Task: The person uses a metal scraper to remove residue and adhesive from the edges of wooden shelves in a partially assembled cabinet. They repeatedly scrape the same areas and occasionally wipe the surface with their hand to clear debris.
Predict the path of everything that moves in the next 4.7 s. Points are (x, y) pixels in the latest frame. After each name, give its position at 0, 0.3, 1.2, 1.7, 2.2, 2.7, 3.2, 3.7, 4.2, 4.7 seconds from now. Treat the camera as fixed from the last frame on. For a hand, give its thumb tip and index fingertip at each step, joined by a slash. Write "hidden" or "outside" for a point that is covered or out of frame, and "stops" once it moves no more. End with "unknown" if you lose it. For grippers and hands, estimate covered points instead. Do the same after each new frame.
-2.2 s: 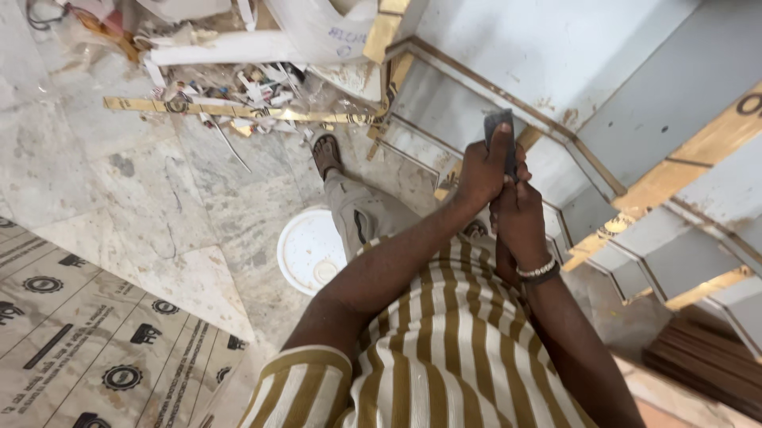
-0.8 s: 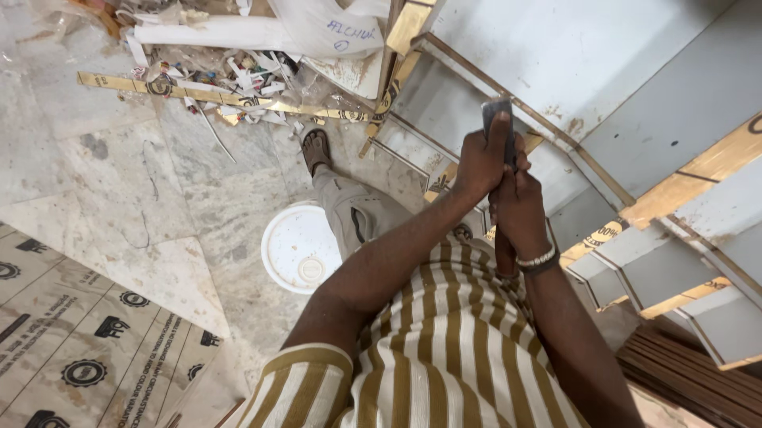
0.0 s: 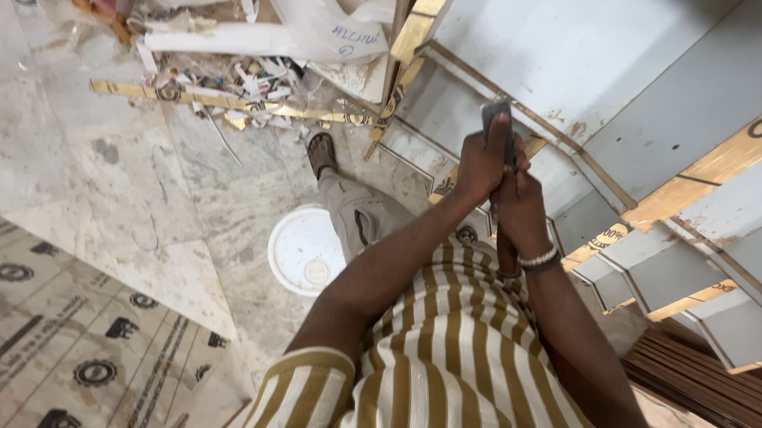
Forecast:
metal chisel scraper with wooden handle: (505, 171) (520, 202) (539, 187) (538, 200) (486, 212) (501, 191) (506, 179) (503, 180) (500, 176) (495, 173)
left hand: (502, 117)/(521, 151) (503, 142)/(518, 164) (501, 125)/(508, 119) (502, 125)/(503, 127) (468, 141)/(474, 142) (486, 143)/(515, 157) (501, 135)/(522, 159) (497, 130)/(518, 155) (496, 133)/(515, 159) (490, 127)/(511, 151)
right hand: (506, 170)/(491, 186) (521, 197)/(511, 209) (541, 182)/(525, 196) (533, 203)/(524, 204) (478, 221)/(472, 214) (501, 191)/(488, 206) (506, 182)/(490, 199) (502, 183)/(488, 196) (498, 176)/(487, 197) (493, 174)/(481, 193)

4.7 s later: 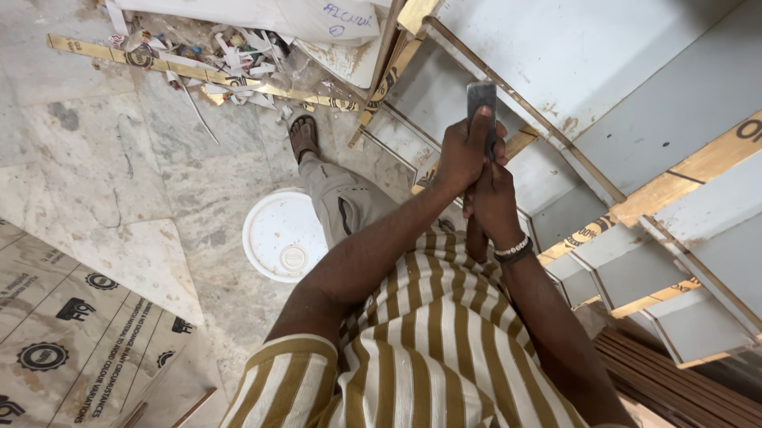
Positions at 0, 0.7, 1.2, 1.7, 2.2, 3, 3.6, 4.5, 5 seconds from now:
metal chisel scraper with wooden handle: (486, 159) (485, 160) (487, 171) (490, 161) (493, 195) (445, 416) outside outside outside
left hand: (485, 111)/(503, 137) (484, 105)/(500, 133) (489, 120)/(506, 148) (494, 112)/(511, 139) (486, 98)/(480, 101) (476, 277)/(462, 274) outside outside outside
right hand: (483, 160)/(469, 179) (482, 159)/(468, 179) (487, 170)/(473, 189) (489, 159)/(477, 175) (495, 193)/(480, 214) (451, 422)/(429, 400) outside outside outside

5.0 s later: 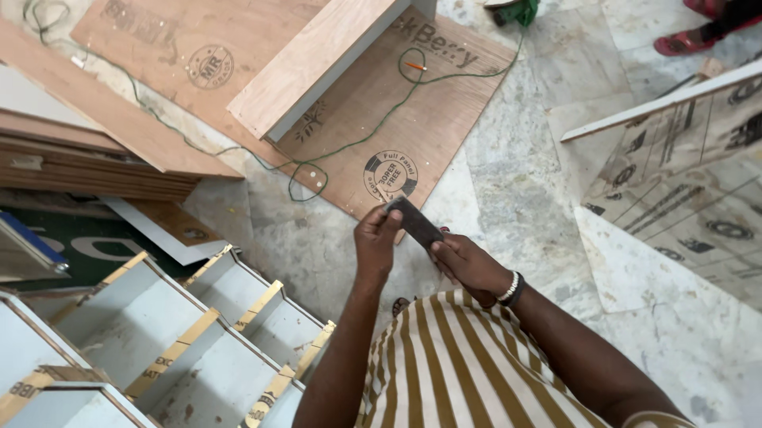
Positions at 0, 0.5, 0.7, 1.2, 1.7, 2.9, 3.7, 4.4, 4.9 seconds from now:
metal chisel scraper with wooden handle: (437, 245) (455, 178) (462, 168) (457, 172) (443, 156) (361, 401) outside outside outside
left hand: (396, 212)/(402, 207) (406, 151)/(405, 145) (412, 138)/(415, 136) (400, 159)/(401, 161) (365, 218)/(385, 212) outside outside outside outside
right hand: (434, 245)/(443, 267) (451, 180)/(457, 201) (456, 169)/(458, 187) (454, 172)/(462, 190) (439, 158)/(450, 171) (370, 407)/(373, 389) (347, 426)/(350, 424) outside outside

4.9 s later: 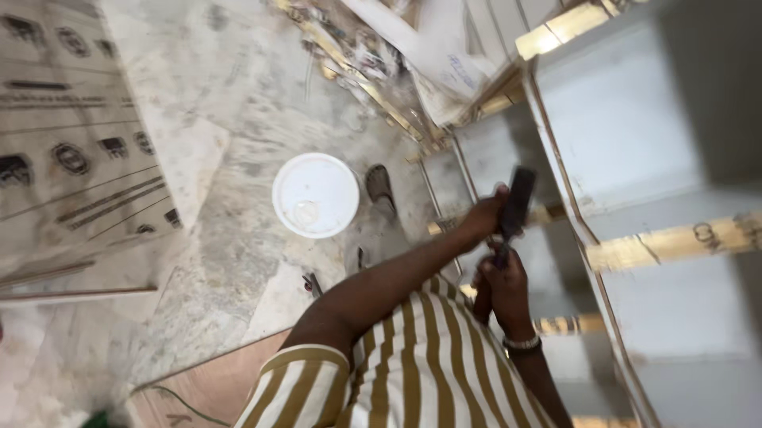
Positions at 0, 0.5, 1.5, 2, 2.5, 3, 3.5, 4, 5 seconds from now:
metal chisel scraper with wooden handle: (502, 240) (515, 207) (521, 198) (522, 194) (520, 188) (521, 186) (527, 213) (523, 219) (462, 242)
left hand: (501, 188)/(518, 215) (518, 152)/(535, 186) (526, 150)/(539, 182) (529, 145)/(541, 178) (531, 138)/(539, 174) (531, 137)/(537, 173) (535, 144)/(529, 160) (536, 129)/(528, 137) (544, 121)/(536, 126)
right hand: (485, 264)/(489, 247) (497, 241)/(514, 214) (506, 222)/(510, 208) (508, 219)/(511, 206) (504, 213)/(505, 202) (503, 211)/(505, 199) (510, 231)/(516, 216) (506, 237)/(513, 222) (435, 243)/(455, 238)

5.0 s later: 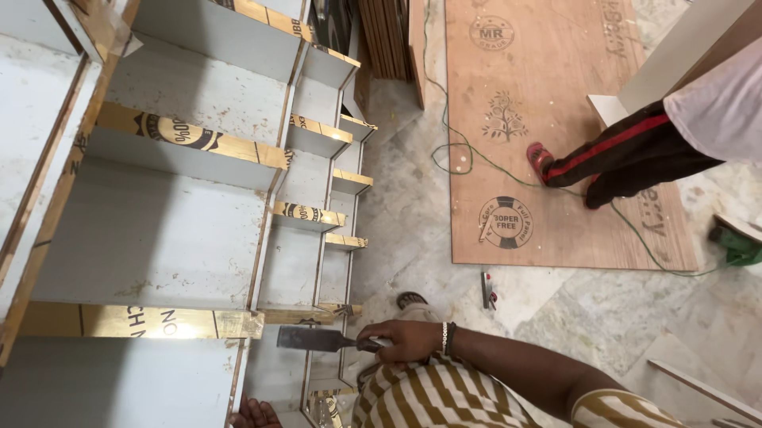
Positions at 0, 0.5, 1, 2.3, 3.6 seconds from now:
metal chisel scraper with wooden handle: (355, 344) (349, 326) (357, 324) (387, 334) (386, 307)
right hand: (380, 358)/(359, 348) (379, 329)/(355, 324) (369, 338)/(365, 337) (397, 350)/(388, 348) (383, 309)/(376, 307)

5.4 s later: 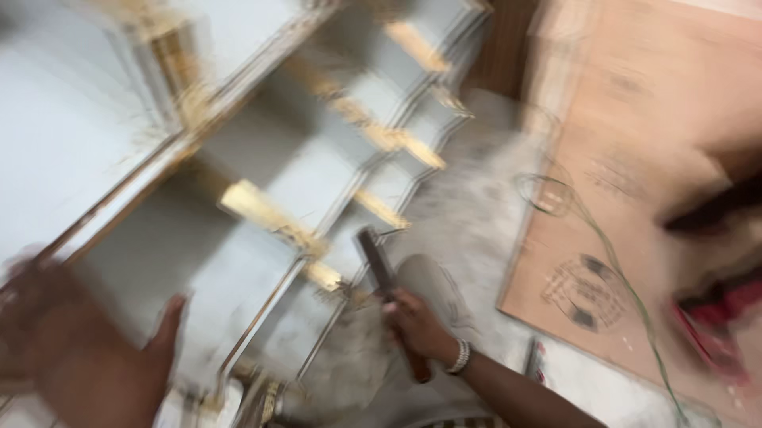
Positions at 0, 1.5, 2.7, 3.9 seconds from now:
metal chisel scraper with wooden handle: (392, 300) (201, 230) (190, 239) (174, 256)
left hand: (186, 302)/(53, 264) (125, 250)/(182, 241) (112, 258)/(169, 254) (95, 270)/(163, 264)
right hand: (387, 305)/(380, 309) (259, 232)/(184, 226) (252, 238)/(166, 229) (234, 261)/(147, 246)

